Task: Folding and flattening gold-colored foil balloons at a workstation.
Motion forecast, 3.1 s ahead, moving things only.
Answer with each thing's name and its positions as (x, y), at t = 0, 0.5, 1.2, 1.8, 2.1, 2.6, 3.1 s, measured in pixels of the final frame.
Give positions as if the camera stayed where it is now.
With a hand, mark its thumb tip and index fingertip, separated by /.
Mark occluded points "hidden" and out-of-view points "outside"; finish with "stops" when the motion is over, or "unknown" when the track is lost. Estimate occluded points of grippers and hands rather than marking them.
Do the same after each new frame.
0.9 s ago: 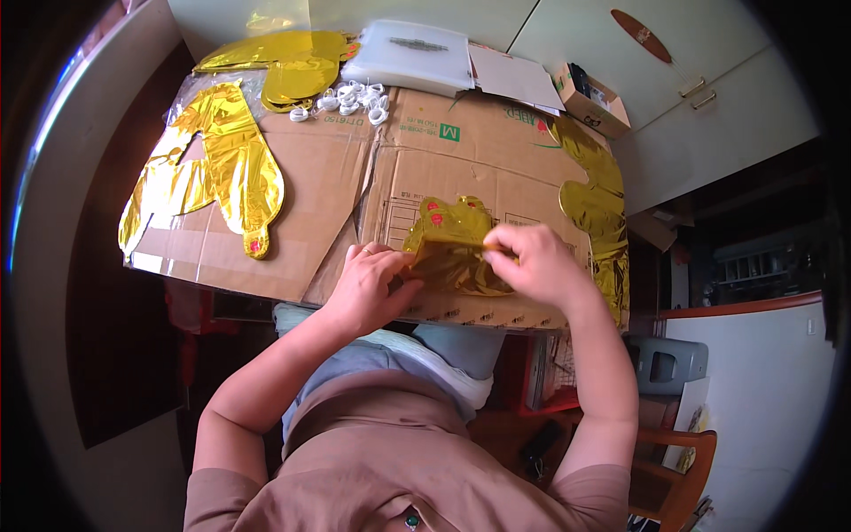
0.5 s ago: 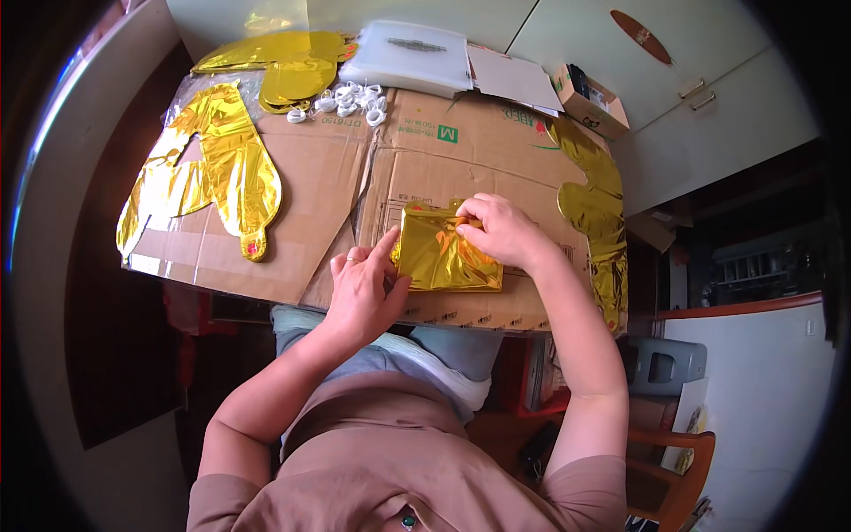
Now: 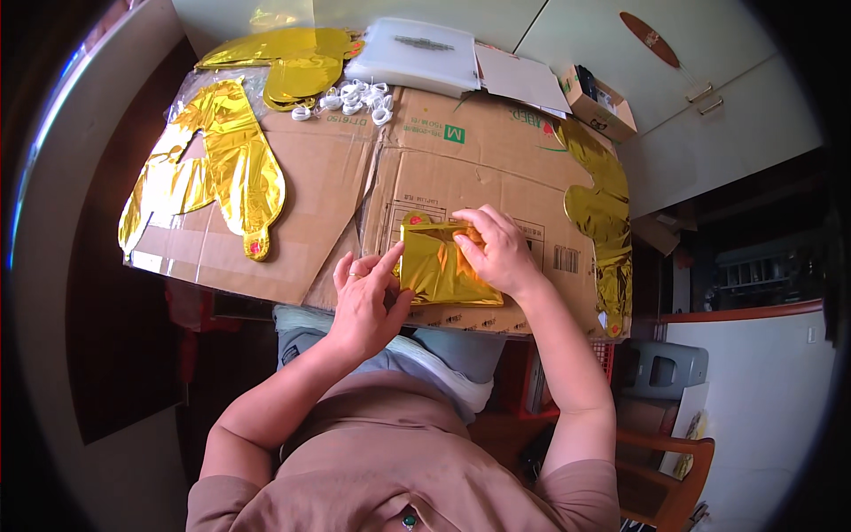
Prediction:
folded gold foil balloon: (449, 262) (455, 273) (459, 287) (454, 291) (456, 293) (449, 299) (449, 298)
left hand: (403, 296)/(400, 243) (402, 300)/(401, 246) (400, 305)/(400, 254) (398, 306)/(400, 255) (396, 307)/(398, 256) (411, 350)/(417, 348) (426, 326)/(435, 335)
right hand: (460, 237)/(461, 217) (500, 264)/(500, 244) (499, 327)/(497, 328) (491, 320)/(491, 337) (485, 336)/(489, 339) (483, 342)/(485, 345) (474, 351)/(475, 351)

